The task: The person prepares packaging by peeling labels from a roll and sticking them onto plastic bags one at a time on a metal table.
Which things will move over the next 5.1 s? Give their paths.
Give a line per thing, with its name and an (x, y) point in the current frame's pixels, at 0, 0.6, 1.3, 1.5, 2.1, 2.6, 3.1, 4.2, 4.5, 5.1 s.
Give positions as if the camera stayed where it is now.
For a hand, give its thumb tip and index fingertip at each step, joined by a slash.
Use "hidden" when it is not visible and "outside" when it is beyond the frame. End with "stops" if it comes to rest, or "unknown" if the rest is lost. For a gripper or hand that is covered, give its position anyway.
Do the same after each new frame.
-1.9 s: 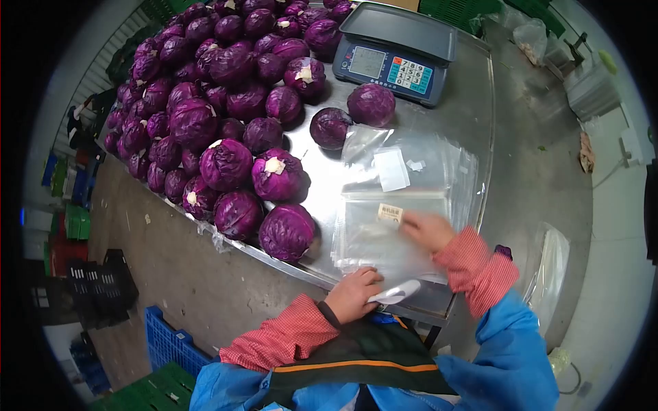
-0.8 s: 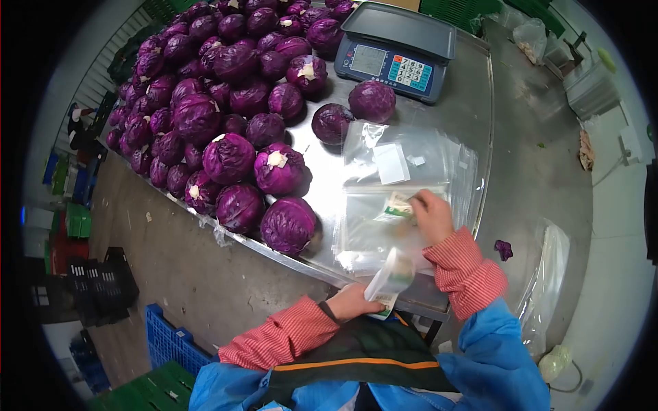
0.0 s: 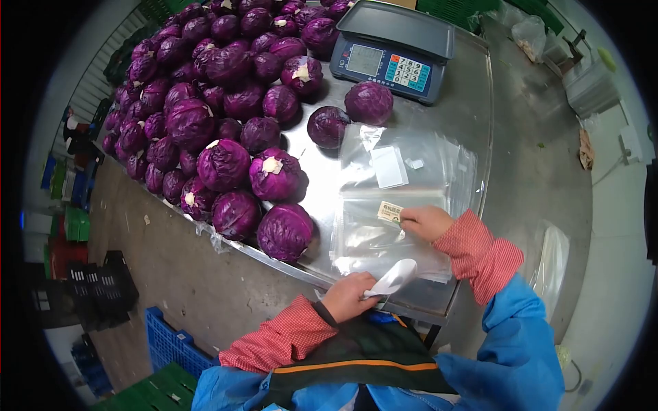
strip of labels on white backing: (392, 279) (382, 268) (390, 269) (390, 267) (389, 269) (385, 269) (384, 270) (394, 300) stops
clear plastic bag: (391, 228) (393, 167) (394, 160) stops
green and white label: (390, 215) (388, 169) stops
green and white label: hidden (387, 255) (395, 256) (396, 255) (395, 260) (391, 259) (390, 258) (408, 232) (390, 226) (391, 210)
left hand: (377, 300)/(379, 291) (377, 293)/(380, 283) (384, 301)/(394, 289) (384, 303)/(392, 288) (379, 306)/(389, 289) (377, 306)/(384, 289) (367, 300)/(377, 287) (386, 320)/(389, 309) (371, 306)/(372, 297) (372, 298)/(375, 291)
right hand: (403, 227)/(402, 224) (421, 161)/(427, 144) (392, 237)/(393, 236) (393, 236)/(394, 235) (393, 240)/(395, 240) (391, 237)/(391, 240) (392, 233)/(390, 239) (414, 214)/(417, 208) (394, 231)/(404, 214) (402, 207)/(404, 209)

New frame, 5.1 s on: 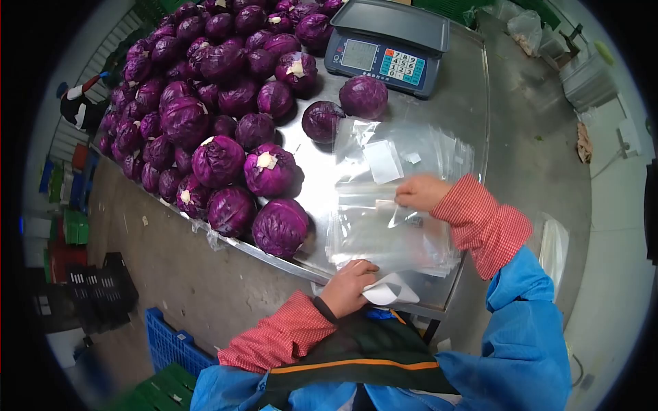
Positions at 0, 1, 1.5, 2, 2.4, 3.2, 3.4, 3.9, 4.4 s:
strip of labels on white backing: (390, 292) (398, 300) (391, 283) (384, 265) (375, 268) (394, 276) (391, 292) (393, 293) (367, 254)
clear plastic bag: (389, 218) (389, 227) (388, 226) (391, 157) (391, 157) (391, 157) (391, 157) (391, 157) hidden
clear plastic bag: hidden hidden hidden (390, 232) (390, 232) (390, 232) (390, 232) (387, 227) (389, 156)
green and white label: (387, 203) (388, 216) (387, 223) (389, 169) (389, 169) (389, 169) (389, 169) (389, 169) hidden
green and white label: hidden hidden hidden hidden (378, 264) (411, 231) (389, 221) (387, 217) (388, 168)
left hand: (369, 293)/(373, 286) (374, 293)/(380, 283) (369, 288)/(373, 279) (370, 282)/(372, 264) (372, 283)/(378, 271) (391, 307)/(393, 291) (376, 314)/(374, 303) (367, 297)/(371, 287) (367, 281)/(369, 270)
right hand: (398, 200)/(400, 202) (404, 221)/(406, 218) (395, 250)/(403, 240) (400, 219)/(392, 207) (397, 303)/(399, 261) (414, 218)/(417, 214) (387, 215)/(393, 202) (394, 244)/(399, 238) (382, 250)/(386, 230)

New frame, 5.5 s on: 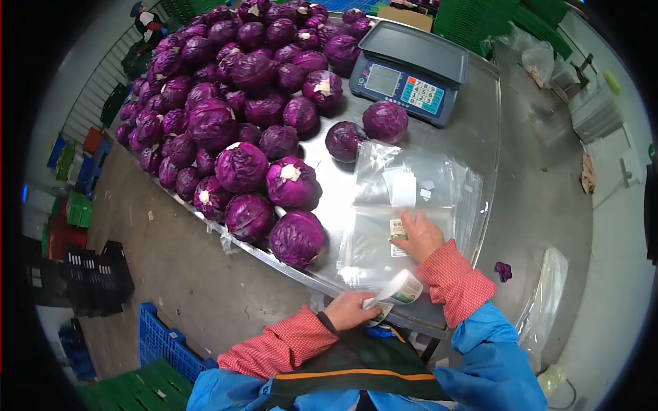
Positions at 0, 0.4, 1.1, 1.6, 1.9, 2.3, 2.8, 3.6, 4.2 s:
strip of labels on white backing: (395, 293) (401, 305) (384, 273) (379, 285) (394, 293) (393, 300) (398, 302) (378, 289) (391, 294)
clear plastic bag: (399, 248) (399, 251) (409, 183) (407, 179) (407, 179) (407, 179) (407, 179) hidden hidden
clear plastic bag: hidden hidden (401, 248) (401, 248) (401, 248) (401, 248) (403, 225) (408, 179) (408, 179)
green and white label: (399, 237) (400, 240) (407, 195) (404, 190) (404, 190) (404, 190) (404, 190) hidden hidden
green and white label: hidden hidden (395, 266) (381, 287) (409, 246) (398, 241) (406, 222) (402, 188) (402, 188)
green and white label: hidden hidden hidden hidden hidden hidden hidden (386, 289) (398, 238)
left hand: (378, 313)/(379, 301) (375, 309)/(380, 300) (376, 293)/(376, 280) (382, 265)/(382, 264) (385, 314)/(385, 303) (373, 315)/(375, 305) (377, 305)/(379, 296) (383, 268)/(378, 271) (374, 307)/(367, 296)
right hand: (398, 240)/(407, 222) (406, 265)/(415, 257) (415, 208)/(428, 186) (394, 271)/(397, 265) (415, 231)/(417, 232) (399, 245)/(411, 232) (422, 213)/(421, 207) (393, 272)/(396, 267) (400, 242)/(409, 227)

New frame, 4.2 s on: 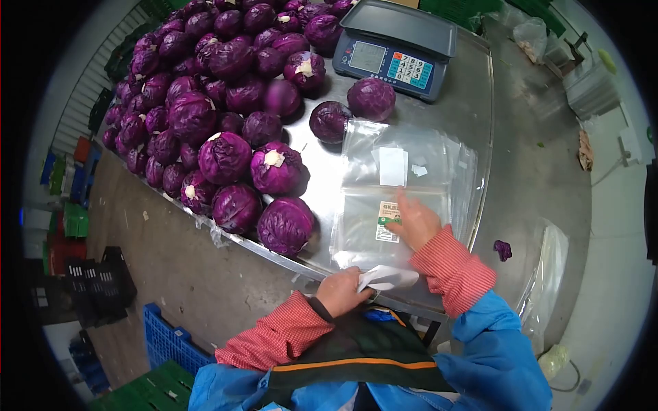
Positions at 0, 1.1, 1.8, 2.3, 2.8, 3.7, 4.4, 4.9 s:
strip of labels on white backing: (387, 278) (376, 269) (383, 277) (405, 284) (402, 300) (372, 261) (387, 284) (392, 309)
clear plastic bag: hidden (394, 230) (394, 230) (392, 226) (393, 228) (396, 155) stops
green and white label: (389, 221) (402, 184) (402, 184) (402, 184) (402, 184) hidden hidden hidden
green and white label: hidden (378, 267) (389, 222) (389, 224) (390, 221) (391, 164) stops
green and white label: hidden hidden hidden hidden hidden (376, 254) (406, 216) (390, 225)
left hand: (370, 293)/(362, 281) (376, 256)/(370, 245) (371, 308)/(368, 297) (379, 292)/(380, 283) (374, 305)/(377, 296) (375, 254)/(372, 239) (375, 313)/(374, 300) (364, 298)/(367, 290)
right hand: (393, 224)/(402, 207) (387, 256)/(390, 248) (390, 217)/(396, 201) (395, 245)/(403, 237) (396, 246)/(403, 239) (391, 253)/(393, 245) (416, 201)/(419, 202) (392, 248)/(397, 238)

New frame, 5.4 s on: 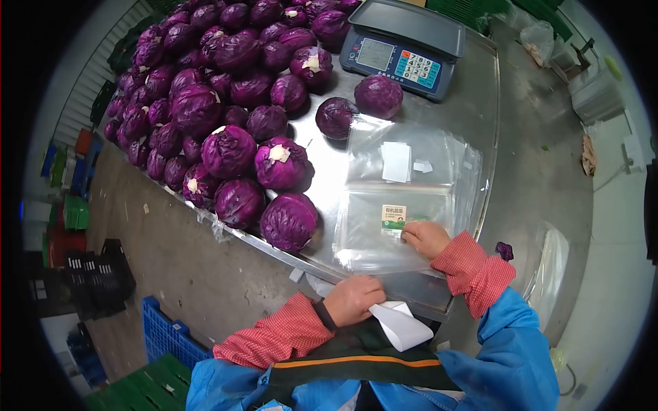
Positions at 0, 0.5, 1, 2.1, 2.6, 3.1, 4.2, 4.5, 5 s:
strip of labels on white backing: (401, 325) (399, 307) (375, 254) (396, 286) (399, 284) (376, 260) (393, 298) (394, 285) (379, 261)
clear plastic bag: (396, 227) (395, 227) (401, 153) (401, 153) hidden hidden hidden hidden hidden
clear plastic bag: hidden hidden (396, 225) (396, 225) (400, 161) (402, 154) (402, 154) hidden hidden
clear plastic bag: hidden hidden hidden hidden (400, 227) (400, 227) (396, 227) (402, 161) (402, 155)
green and white label: (393, 221) (392, 222) (396, 161) (396, 161) hidden hidden hidden hidden hidden
green and white label: hidden hidden (389, 236) (392, 219) (397, 165) (396, 164) (396, 164) hidden hidden
green and white label: hidden hidden hidden hidden hidden (379, 253) (394, 221) (398, 166) (397, 166)
left hand: (377, 307)/(377, 301) (374, 294)/(377, 287) (375, 270)/(378, 263) (371, 295)/(369, 285) (376, 292)/(380, 278) (377, 249)/(373, 233) (366, 295)/(370, 284) (371, 289)/(372, 281) (381, 251)/(376, 229)
right hand: (403, 238)/(405, 237) (401, 244)/(403, 241) (387, 246)/(387, 223) (395, 235)/(407, 214) (425, 163)/(427, 144) (390, 252)/(392, 241) (398, 249)/(401, 235) (420, 175)/(425, 162) (388, 252)/(389, 240)

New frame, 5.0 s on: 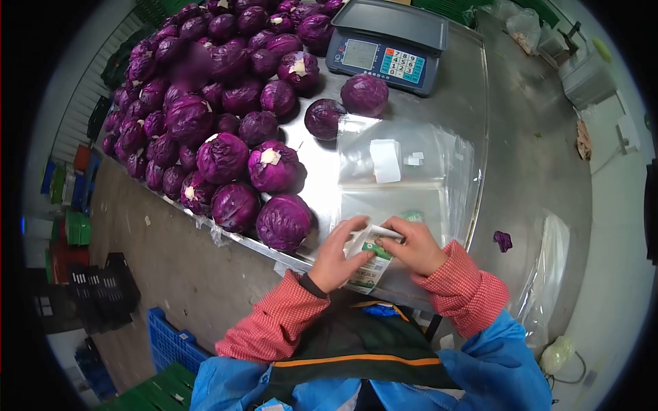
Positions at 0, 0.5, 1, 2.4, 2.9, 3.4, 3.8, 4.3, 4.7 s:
strip of labels on white backing: (371, 255) (385, 271) (364, 272) (387, 288) (356, 260) (354, 261) (364, 272) stops
clear plastic bag: (391, 216) (391, 216) (391, 216) (388, 221) (388, 150) stops
green and white label: (376, 250) (383, 261) (367, 272) (387, 206) (384, 162) stops
left hand: (372, 244)/(367, 223) (387, 271)/(382, 261) (363, 255)/(367, 260) (373, 285)/(377, 276) (351, 245)/(346, 237) (348, 276)/(346, 266) (362, 256)/(360, 252) (359, 250)/(359, 263) (361, 247)/(363, 256)
right hand: (380, 245)/(381, 233) (397, 220)/(398, 216) (373, 253)/(373, 247) (402, 216)/(402, 211) (365, 267)/(361, 258) (369, 244)/(383, 219) (370, 262)/(373, 254) (371, 266)/(375, 255) (372, 265)/(377, 257)

